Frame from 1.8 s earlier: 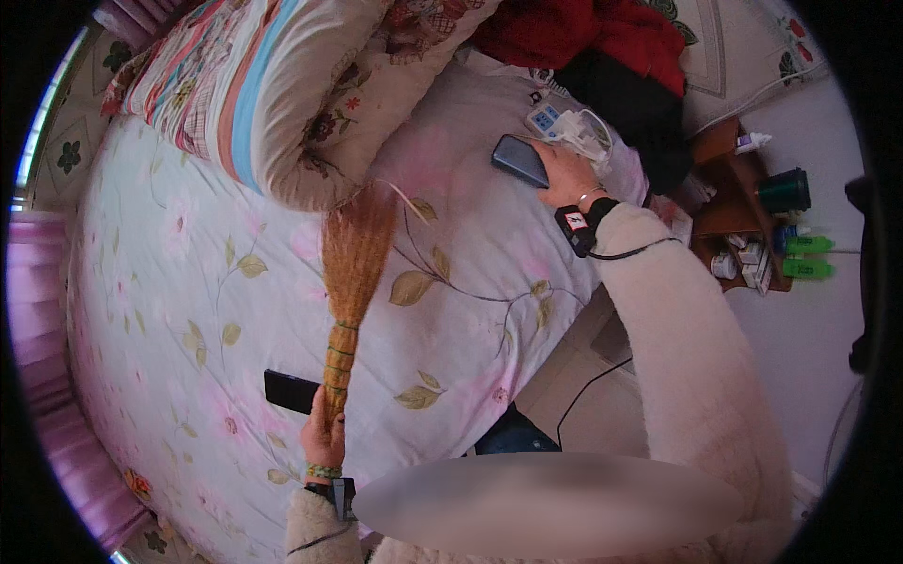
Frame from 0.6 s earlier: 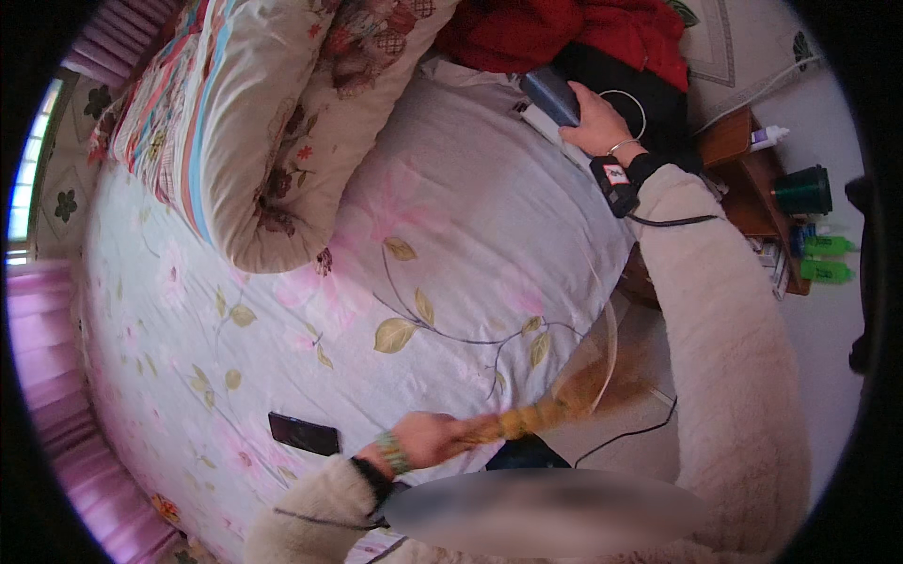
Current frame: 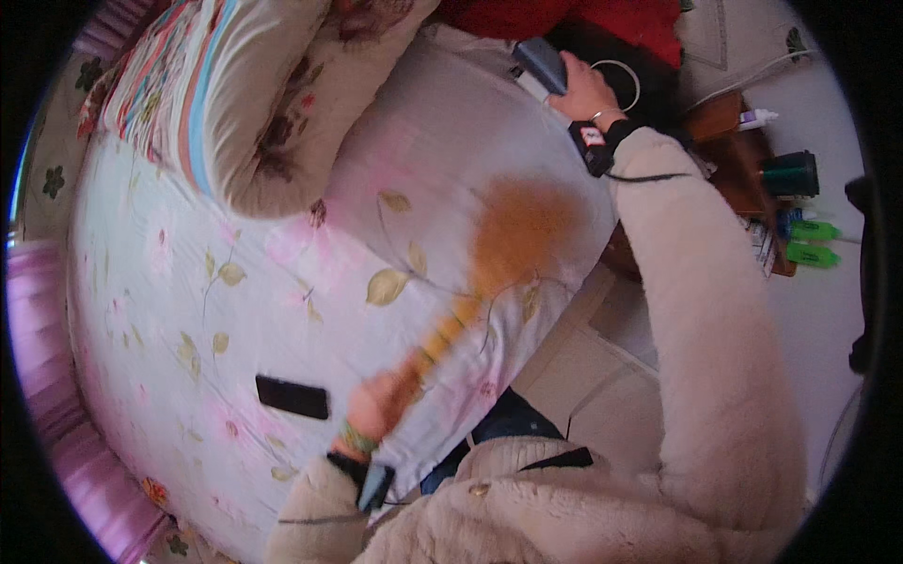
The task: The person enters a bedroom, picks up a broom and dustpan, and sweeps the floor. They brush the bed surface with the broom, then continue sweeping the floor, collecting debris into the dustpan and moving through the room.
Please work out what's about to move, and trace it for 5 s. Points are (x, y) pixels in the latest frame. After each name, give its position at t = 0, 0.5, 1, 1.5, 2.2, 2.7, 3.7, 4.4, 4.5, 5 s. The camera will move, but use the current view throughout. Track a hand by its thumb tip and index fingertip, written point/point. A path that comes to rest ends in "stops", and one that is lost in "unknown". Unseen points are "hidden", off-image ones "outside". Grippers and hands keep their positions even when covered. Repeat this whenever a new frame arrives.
straw hand broom: (480, 289) (335, 415) (208, 498) (238, 529) (254, 532) outside outside outside outside hidden
blue power bank: (542, 65) (460, 140) (469, 153) (469, 153) (469, 153) (469, 153) hidden hidden hidden hidden
white power strip with chargers: (536, 87) (557, 110) (557, 110) (557, 110) (557, 110) (557, 110) hidden hidden hidden hidden
black smartphone: (292, 396) (292, 396) (292, 396) (292, 396) (285, 360) (435, 191) hidden hidden hidden hidden
striped patterned quilt: (247, 99) (247, 99) (247, 39) (154, 94) (193, 195) (193, 195) (193, 195) (193, 195) (193, 195) hidden
left hand: (416, 385)/(409, 353) (360, 495)/(338, 473) (305, 541)/(289, 534) (324, 546)/(318, 541) (352, 544)/(334, 538) (405, 553)/(386, 549) outside outside stops
right hand: (555, 95)/(565, 51) (493, 167)/(494, 118) outside (110, 246)/(113, 211) (315, 383)/(273, 351) (440, 213)/(424, 158) outside outside outside outside

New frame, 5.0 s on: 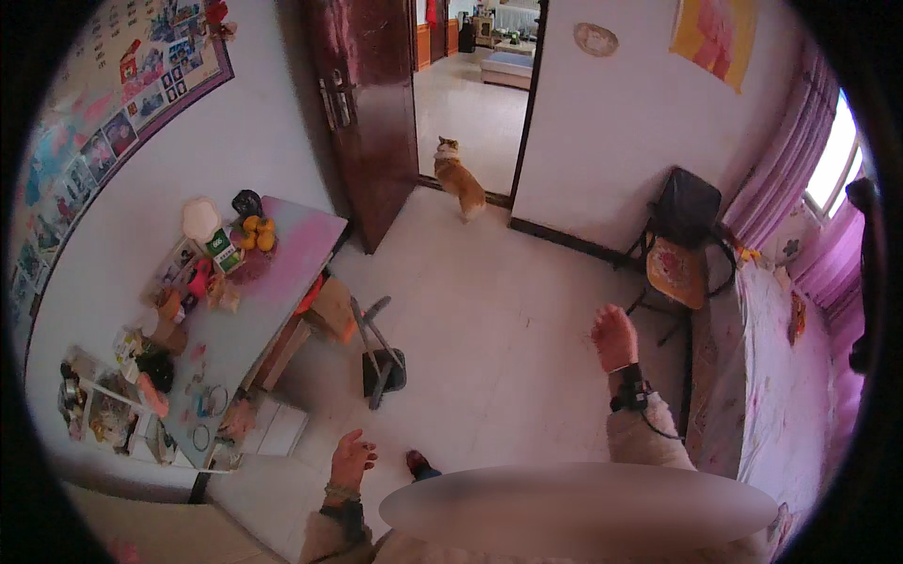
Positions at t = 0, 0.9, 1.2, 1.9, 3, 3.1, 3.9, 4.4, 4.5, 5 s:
long-handled gray broom: (371, 360) (371, 360) (372, 350) (364, 357) (397, 256) (395, 257) (383, 351) (410, 430) (408, 436) (344, 444)
long-handled dark dustpan: (387, 371) (387, 371) (372, 364) (367, 364) (377, 392) (378, 389) (385, 446) (400, 480) (400, 479) (422, 505)
left hand: (365, 449)/(361, 433) (360, 338)/(365, 346) (359, 337)/(378, 336) (355, 342)/(365, 325) (363, 384)/(345, 391) (368, 384)/(356, 392) (427, 475)/(422, 478) (429, 508)/(426, 512) (430, 512)/(427, 516) (474, 529)/(471, 534)
right hand: (620, 310)/(609, 308) (370, 254)/(368, 261) (364, 314)/(360, 316) (371, 338)/(360, 338) (412, 250)/(414, 251) (404, 252)/(406, 254) (416, 352)/(406, 347) (440, 399)/(424, 402) (431, 398)/(419, 402) (373, 438)/(357, 437)

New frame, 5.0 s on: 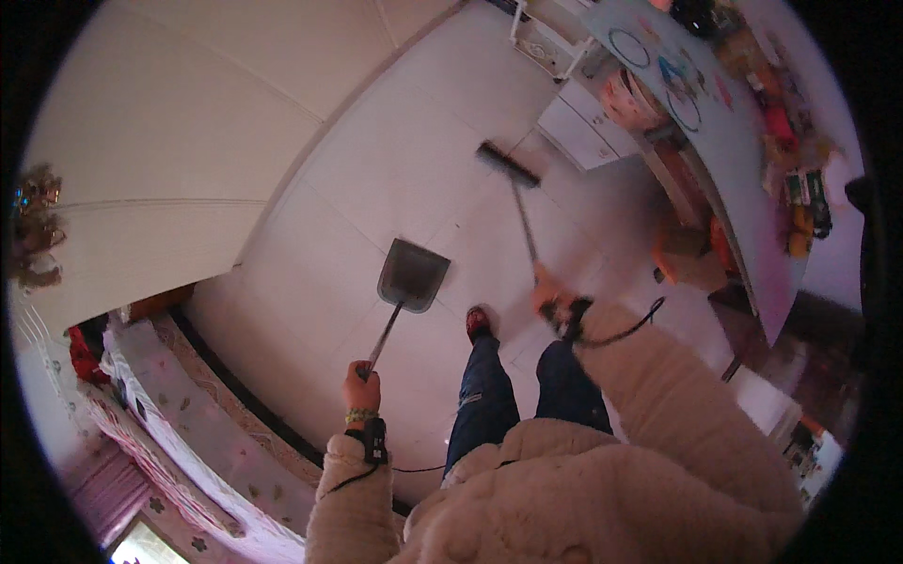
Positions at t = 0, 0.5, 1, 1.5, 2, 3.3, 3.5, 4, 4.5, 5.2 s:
long-handled gray broom: (523, 223) (502, 147) (487, 134) (419, 200) (457, 35) (332, 220) (375, 299) (255, 206) (265, 319) (214, 331)
long-handled dark dustpan: (413, 275) (414, 256) (394, 263) (381, 269) (364, 256) (344, 348) (350, 360) (333, 362) (310, 358) (286, 374)
left hand: (370, 372)/(365, 364) (378, 371)/(373, 363) (391, 375)/(387, 372) (387, 371)/(383, 369) (381, 369)/(377, 368) (418, 408)/(411, 411) (418, 409)/(411, 411) (407, 419)/(403, 421) (381, 427)/(379, 429) (361, 443)/(358, 447)
right hand: (534, 285)/(539, 260) (552, 210)/(546, 183) (524, 186)/(515, 161) (510, 215)/(491, 197) (468, 51)/(471, 51) (372, 232)/(360, 224) (430, 283)/(410, 271) (296, 204)/(294, 198) (275, 267)/(277, 260) (209, 299)/(215, 285)

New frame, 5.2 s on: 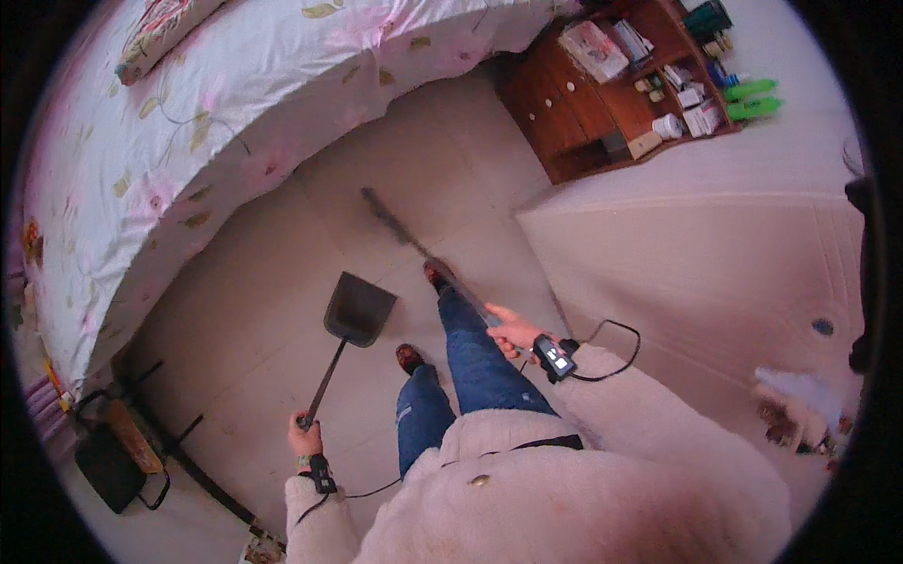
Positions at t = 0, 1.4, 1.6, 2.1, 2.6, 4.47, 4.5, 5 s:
long-handled gray broom: (437, 268) (401, 181) (329, 256) (418, 198) (319, 306) (237, 335) (240, 342) (233, 403)
long-handled dark dustpan: (358, 310) (331, 291) (323, 306) (304, 356) (293, 383) (273, 385) (272, 385) (269, 374)
left hand: (315, 422)/(306, 415) (329, 388)/(319, 382) (330, 395)/(320, 390) (338, 444)/(329, 443) (345, 444)/(340, 446) (319, 435)/(320, 437) (317, 435)/(318, 436) (269, 421)/(284, 416)
right hand: (491, 334)/(490, 308) (412, 241)/(409, 219) (386, 306)/(370, 276) (462, 253)/(466, 229) (353, 343)/(351, 322) (265, 342)/(255, 327) (267, 349)/(259, 334) (294, 436)/(282, 415)

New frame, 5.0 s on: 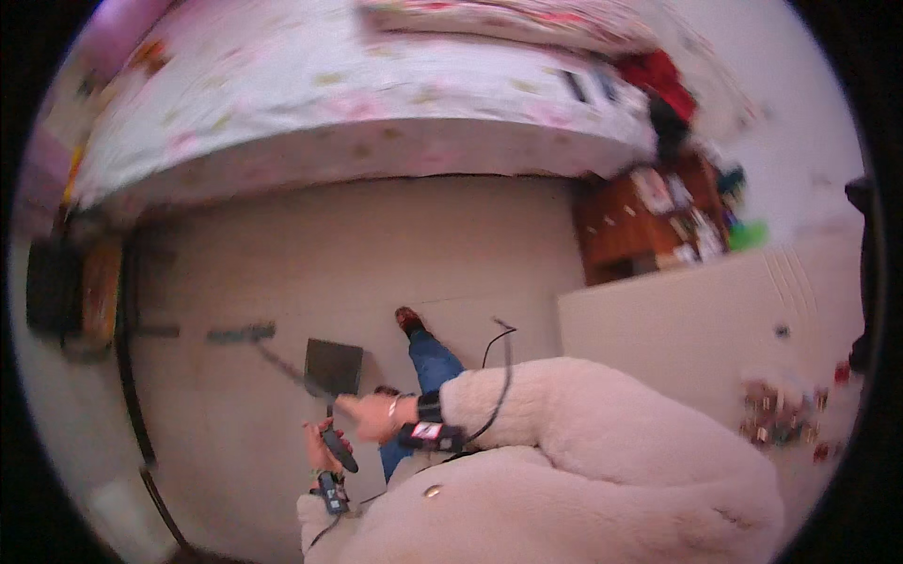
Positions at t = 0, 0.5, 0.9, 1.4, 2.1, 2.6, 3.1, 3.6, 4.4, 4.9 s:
long-handled gray broom: (289, 369) (364, 347) (476, 267) (474, 251) (419, 327) (387, 327) (366, 326) (369, 305) (413, 269) (409, 239)
long-handled dark dustpan: (333, 367) (464, 302) (517, 247) (519, 245) (515, 277) (511, 224) (502, 254) (510, 252) (500, 242) (491, 228)
plastic-lined cookie box: (652, 190) (652, 190) (652, 190) (649, 203) (514, 246) (484, 248) (479, 239) (484, 239) (536, 205) (591, 186)
left hand: (308, 421)/(327, 424) (387, 357)/(398, 363) (488, 300)/(495, 313) (496, 291)/(501, 305) (483, 410)/(486, 422) (475, 410)/(490, 420) (476, 415)/(488, 430) (478, 404)/(483, 424) (432, 326)/(443, 343) (400, 277)/(415, 296)
right hand: (359, 434)/(346, 408) (494, 344)/(476, 335) (636, 225)/(639, 221) (635, 237)/(634, 238) (529, 282)/(530, 279) (502, 256)/(505, 264) (497, 235)/(492, 246) (507, 236)/(502, 247) (545, 249)/(546, 247) (582, 218)/(585, 217)

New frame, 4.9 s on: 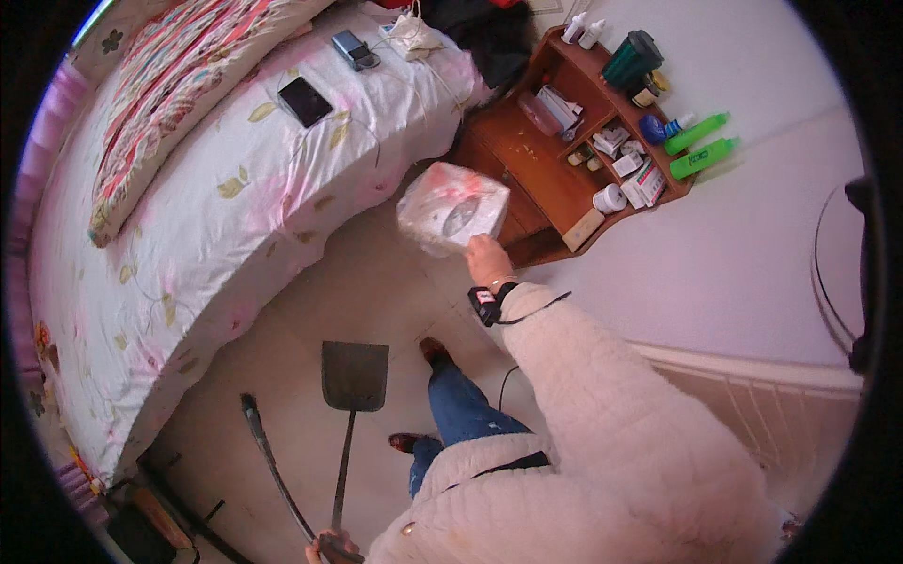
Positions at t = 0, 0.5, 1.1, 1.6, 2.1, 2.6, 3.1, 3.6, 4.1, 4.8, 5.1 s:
long-handled gray broom: (282, 486) (278, 485) (282, 561) outside (371, 450) (292, 521) (270, 540) (272, 549) (220, 509) (186, 507) (198, 548)
long-handled dark dustpan: (354, 375) (343, 374) (275, 486) (274, 557) outside outside outside outside outside outside outside
plastic-lined cookie box: (453, 209) (491, 153) (468, 212) (468, 212) (468, 212) (468, 212) (468, 212) hidden hidden hidden hidden
left hand: (303, 544)/(327, 541) (304, 523)/(323, 525) (299, 560)/(313, 556) outside outside outside outside outside outside outside outside
right hand: (466, 256)/(471, 251) (498, 197)/(503, 182) outside outside (387, 458)/(390, 461) (327, 545)/(325, 538) outside/(314, 555) (298, 563)/(299, 559) (247, 531)/(242, 510) (206, 524)/(207, 520) (211, 556)/(207, 544)

